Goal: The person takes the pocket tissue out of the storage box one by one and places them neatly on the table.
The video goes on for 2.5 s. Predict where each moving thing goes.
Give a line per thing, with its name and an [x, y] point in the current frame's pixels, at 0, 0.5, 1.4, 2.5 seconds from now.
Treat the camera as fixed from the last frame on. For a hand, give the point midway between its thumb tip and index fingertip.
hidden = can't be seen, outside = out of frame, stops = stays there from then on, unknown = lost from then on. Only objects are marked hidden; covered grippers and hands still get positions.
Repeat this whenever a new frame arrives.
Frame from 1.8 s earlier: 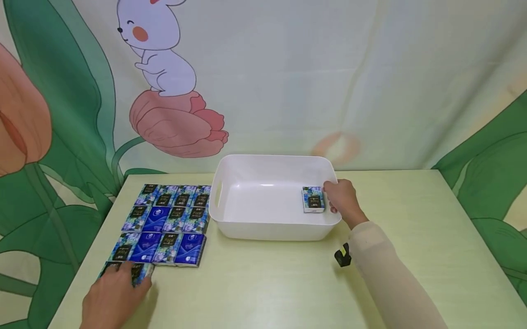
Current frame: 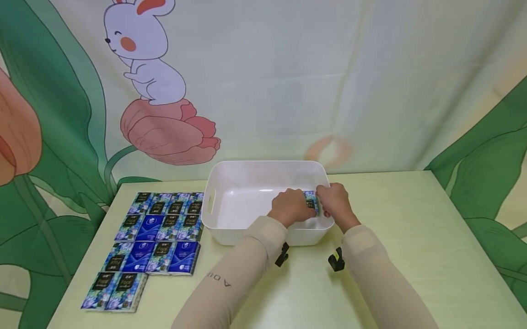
blue floral pocket tissue pack: [310, 200] [312, 198] [265, 195] [155, 296]
left hand: [297, 206] [299, 207] [255, 193] [158, 290]

